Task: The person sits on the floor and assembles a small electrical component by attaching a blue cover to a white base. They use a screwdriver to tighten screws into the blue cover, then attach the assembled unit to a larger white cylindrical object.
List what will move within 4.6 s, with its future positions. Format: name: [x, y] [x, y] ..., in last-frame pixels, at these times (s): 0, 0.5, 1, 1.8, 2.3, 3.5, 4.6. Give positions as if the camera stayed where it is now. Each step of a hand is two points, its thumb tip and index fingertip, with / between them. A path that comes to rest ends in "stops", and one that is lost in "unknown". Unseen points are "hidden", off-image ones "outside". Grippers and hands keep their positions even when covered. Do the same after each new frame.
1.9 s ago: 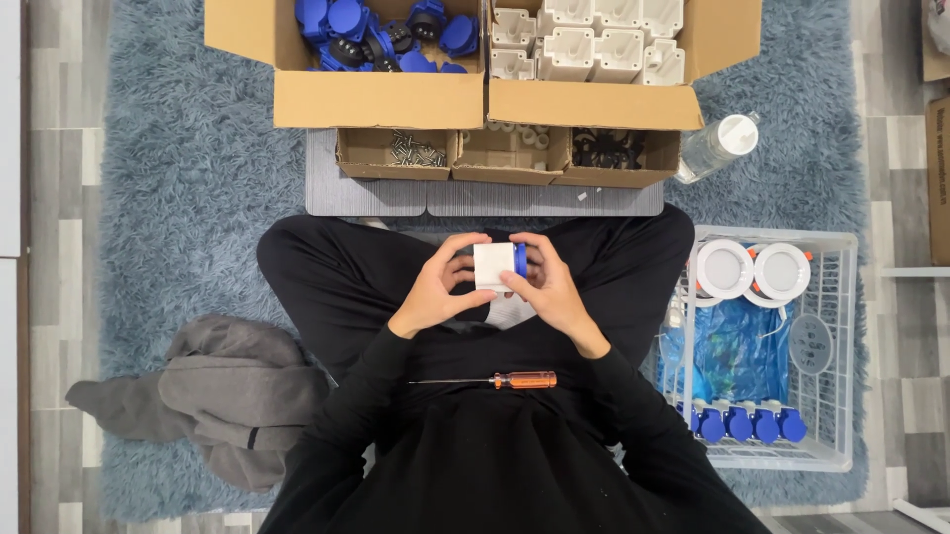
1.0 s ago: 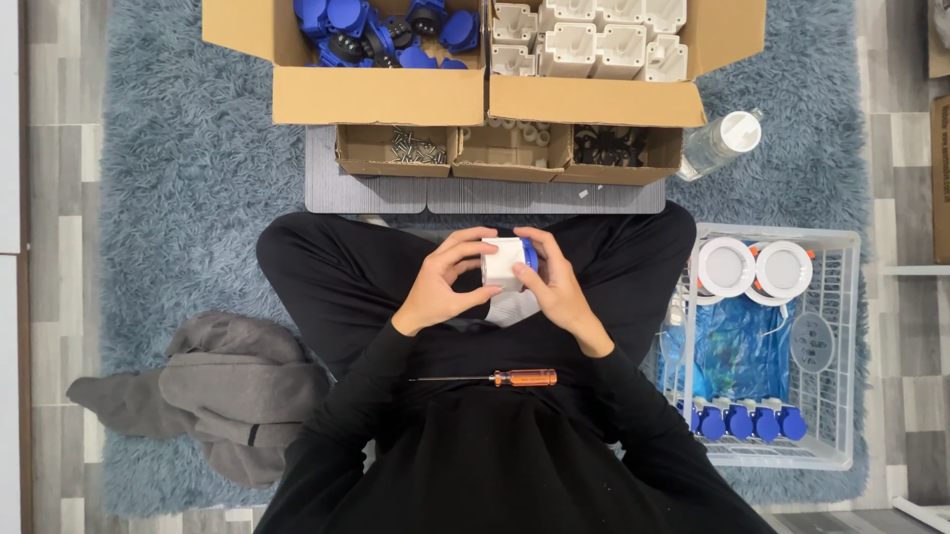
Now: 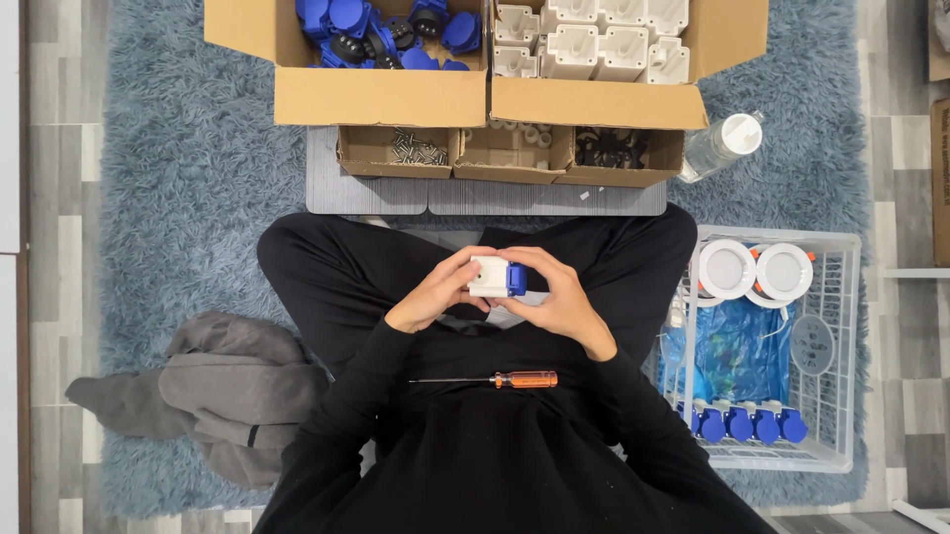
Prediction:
white socket box with blue cover: [496, 277] [504, 270] [500, 271] [498, 272] [495, 284] [498, 277] [539, 287]
left hand: [477, 260]/[499, 252] [500, 302]/[500, 251] [492, 282]/[492, 237] [498, 306]/[494, 246] [483, 269]/[500, 258] [492, 283]/[492, 251] [523, 309]/[532, 271]
right hand: [497, 297]/[502, 254] [515, 273]/[514, 239] [497, 298]/[511, 237] [500, 291]/[513, 241] [496, 304]/[501, 260] [493, 309]/[508, 242] [549, 298]/[552, 261]

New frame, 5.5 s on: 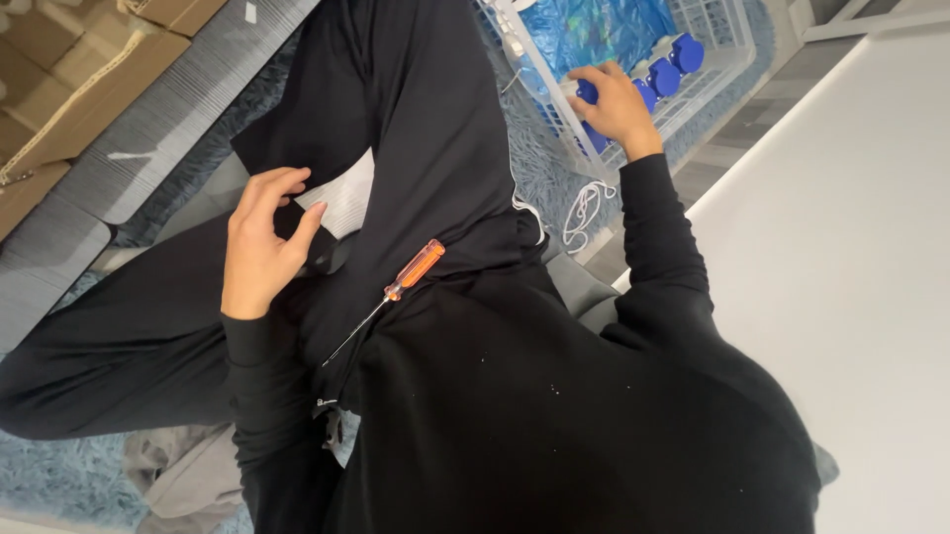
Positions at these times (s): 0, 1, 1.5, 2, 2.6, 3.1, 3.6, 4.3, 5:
white socket box with blue cover: [580, 92] [553, 145] [553, 145] [553, 145] [553, 145] hidden hidden hidden hidden
blue socket cover with black insert: hidden hidden hidden hidden outside outside [215, 206] [177, 155] [173, 142]
left hand: [321, 213]/[306, 173] [234, 235]/[192, 193] outside outside outside outside [262, 251]/[172, 152] [242, 166]/[144, 123] [238, 153]/[143, 114]
right hand: [573, 101]/[572, 76] [517, 22]/[518, 9] [363, 32]/outside [358, 29]/outside [354, 20]/outside outside outside outside outside

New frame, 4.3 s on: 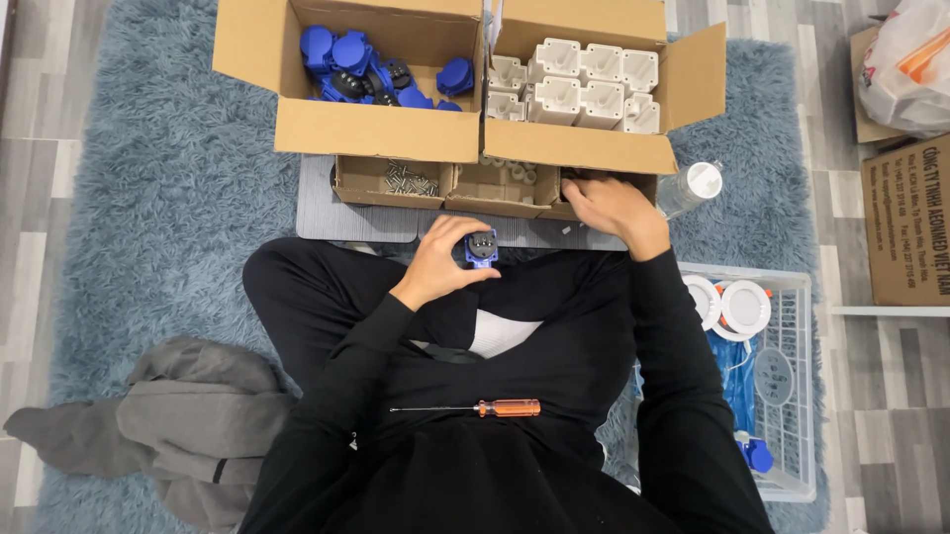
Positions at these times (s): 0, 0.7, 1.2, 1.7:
right hand: [568, 187]/[572, 202] [568, 171]/[589, 196] [586, 181]/[586, 172] [603, 201]/[605, 194]

